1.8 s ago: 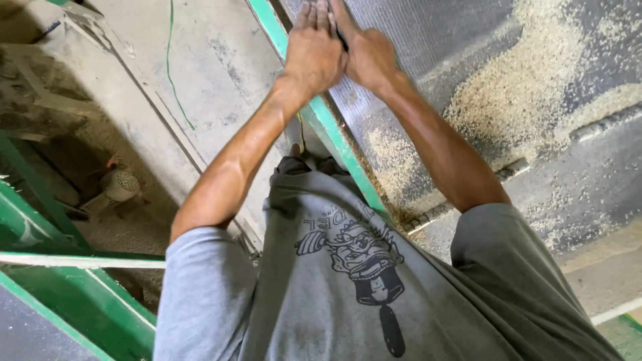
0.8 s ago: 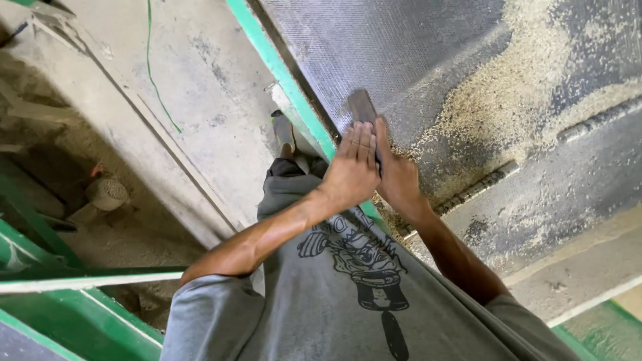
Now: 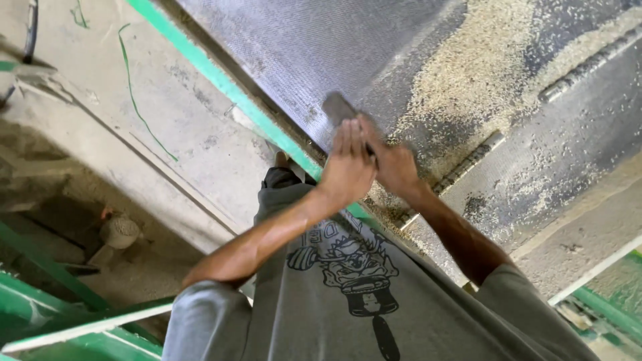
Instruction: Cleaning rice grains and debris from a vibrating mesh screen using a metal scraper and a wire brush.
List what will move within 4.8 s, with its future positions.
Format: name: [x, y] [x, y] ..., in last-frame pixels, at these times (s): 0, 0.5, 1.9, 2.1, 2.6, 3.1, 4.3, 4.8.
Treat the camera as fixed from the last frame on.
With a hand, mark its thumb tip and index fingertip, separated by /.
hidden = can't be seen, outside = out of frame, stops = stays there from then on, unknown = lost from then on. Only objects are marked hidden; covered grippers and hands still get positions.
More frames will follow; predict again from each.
wooden-handled wire brush: [359, 130] [413, 110] [410, 88] [445, 10] outside [436, 15] [468, 0] [348, 9]
left hand: [369, 155]/[356, 138] [415, 129]/[413, 106] [384, 124]/[400, 92] [367, 117]/[370, 84] [341, 113]/[338, 95] [343, 107]/[342, 90] [339, 110]/[339, 98] [337, 112]/[337, 101]
right hand: [365, 147]/[369, 119] [415, 127]/[421, 106] [407, 100]/[426, 61] [420, 34]/outside outside [419, 1]/outside outside [343, 8]/[362, 3]

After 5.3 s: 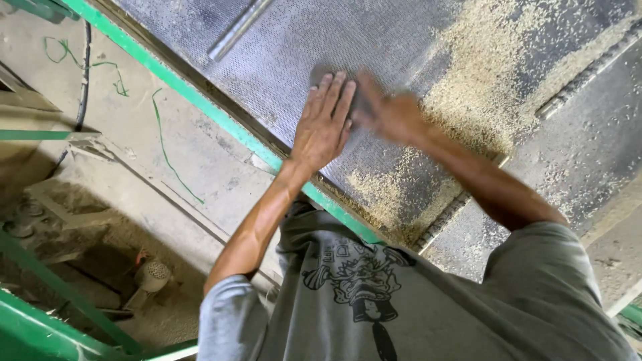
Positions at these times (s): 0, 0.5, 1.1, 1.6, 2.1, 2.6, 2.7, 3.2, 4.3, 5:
wooden-handled wire brush: [359, 100] [377, 36] [350, 48] [356, 5] [374, 12] outside outside [383, 25] [409, 14] outside
left hand: [346, 120]/[347, 88] [379, 32]/outside [352, 36]/[375, 19] outside outside outside outside [362, 19]/[391, 4] [379, 9]/outside outside
right hand: [357, 113]/[366, 72] [366, 53]/[381, 16] [337, 49]/[368, 39] outside outside/[386, 4] outside outside [365, 13]/[393, 10] [393, 13]/outside outside

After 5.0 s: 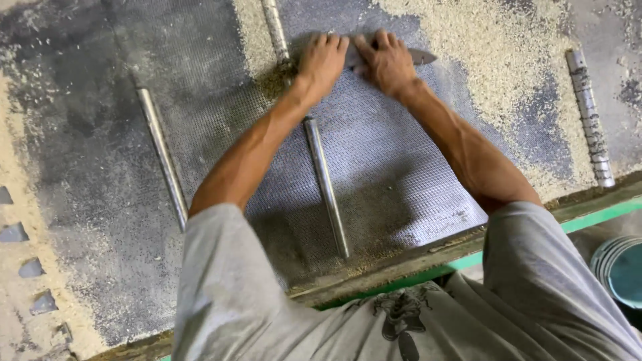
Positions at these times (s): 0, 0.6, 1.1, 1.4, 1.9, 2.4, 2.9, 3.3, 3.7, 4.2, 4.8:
wooden-handled wire brush: [365, 54] [290, 112] [420, 51] [469, 79] [376, 112] [331, 107] [319, 109] [321, 107] [313, 105] [391, 58] [298, 103]
left hand: [331, 65]/[340, 37] [256, 137]/[250, 109] [278, 128]/[265, 104] [310, 134]/[301, 110] [282, 130]/[279, 108] [291, 127]/[292, 111] [281, 131]/[280, 114] [282, 128]/[282, 114] [278, 136]/[276, 119] [272, 118]/[274, 101] [278, 143]/[261, 123]
right hand: [357, 76]/[356, 40] [290, 127]/[275, 102] [414, 70]/[406, 47] [462, 94]/[468, 79] [375, 129]/[373, 100] [334, 121]/[319, 97] [325, 120]/[313, 97] [326, 122]/[314, 99] [320, 121]/[303, 100] [394, 76]/[380, 57] [295, 97]/[300, 87]

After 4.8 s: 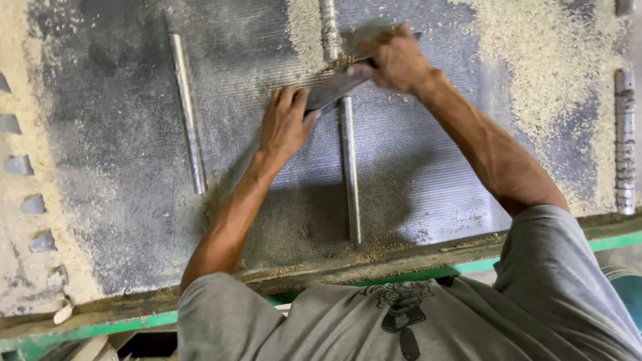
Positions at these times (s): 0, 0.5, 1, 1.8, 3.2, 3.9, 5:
wooden-handled wire brush: [351, 77] [357, 70] [364, 52] [485, 57] [387, 102] [389, 69] [526, 31]
left hand: [321, 116]/[308, 91] [328, 112]/[311, 89] [335, 110]/[317, 87] [417, 77]/[421, 66] [379, 71]/[374, 67] [372, 65]/[367, 61] outside
right hand: [353, 70]/[356, 62] [371, 30]/[375, 29] [378, 36]/[383, 18] [518, 37]/[534, 17] [389, 134]/[400, 103] [389, 108]/[402, 75] [513, 46]/[524, 20]

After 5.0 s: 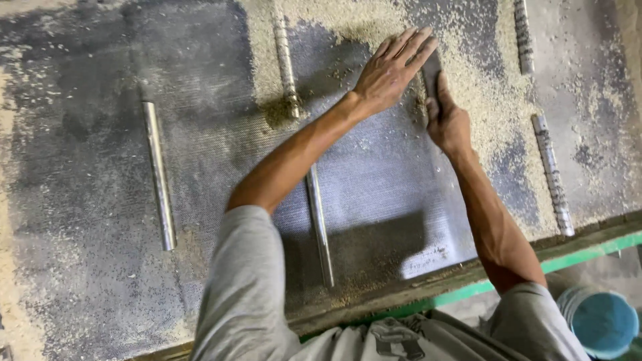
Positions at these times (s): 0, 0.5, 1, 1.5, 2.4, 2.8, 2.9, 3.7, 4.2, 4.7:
wooden-handled wire brush: [434, 88] [418, 138] [393, 138] [379, 157] [380, 163] [380, 162] [369, 160] [367, 93] [386, 166] [406, 184]
left hand: [392, 68]/[429, 42] [378, 189]/[385, 143] [315, 150]/[297, 115] [282, 132]/[275, 111] [290, 120]/[261, 71] [275, 69]/[245, 14] [258, 48]/[232, 9] [291, 94]/[281, 62] [386, 153]/[389, 129] [403, 179]/[408, 153]
right hand: [428, 100]/[432, 81] [415, 153]/[422, 131] [387, 150]/[392, 125] [373, 175]/[385, 145] [370, 182]/[387, 154] [370, 179]/[387, 154] [361, 174]/[377, 149] [362, 112]/[376, 85] [380, 178]/[391, 149] [405, 191]/[415, 163]

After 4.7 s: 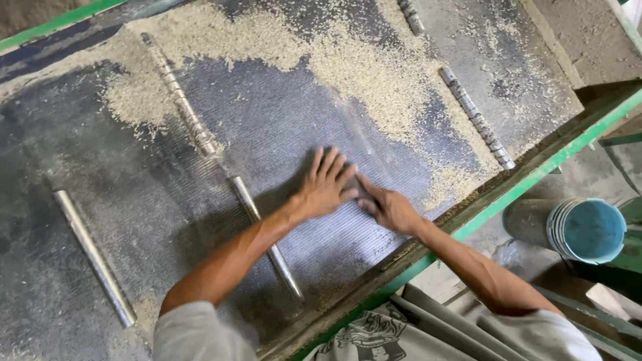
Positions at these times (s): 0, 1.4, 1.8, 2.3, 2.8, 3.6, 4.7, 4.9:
wooden-handled wire brush: [359, 189] [381, 121] [415, 128] [469, 183] [511, 217] [491, 238] [431, 168] [435, 177]
left hand: [355, 185]/[353, 157] [378, 129]/[370, 102] [410, 236]/[407, 203] [415, 252]/[415, 220] [453, 210]/[439, 179] [459, 257]/[450, 234] [403, 178]/[401, 160] [404, 189]/[408, 173]
right hand: [358, 197]/[359, 166] [383, 134]/[381, 107] [412, 140]/[415, 127] [468, 201]/[467, 182] [519, 235]/[505, 207] [501, 244]/[475, 229] [438, 184]/[426, 164] [448, 187]/[430, 168]

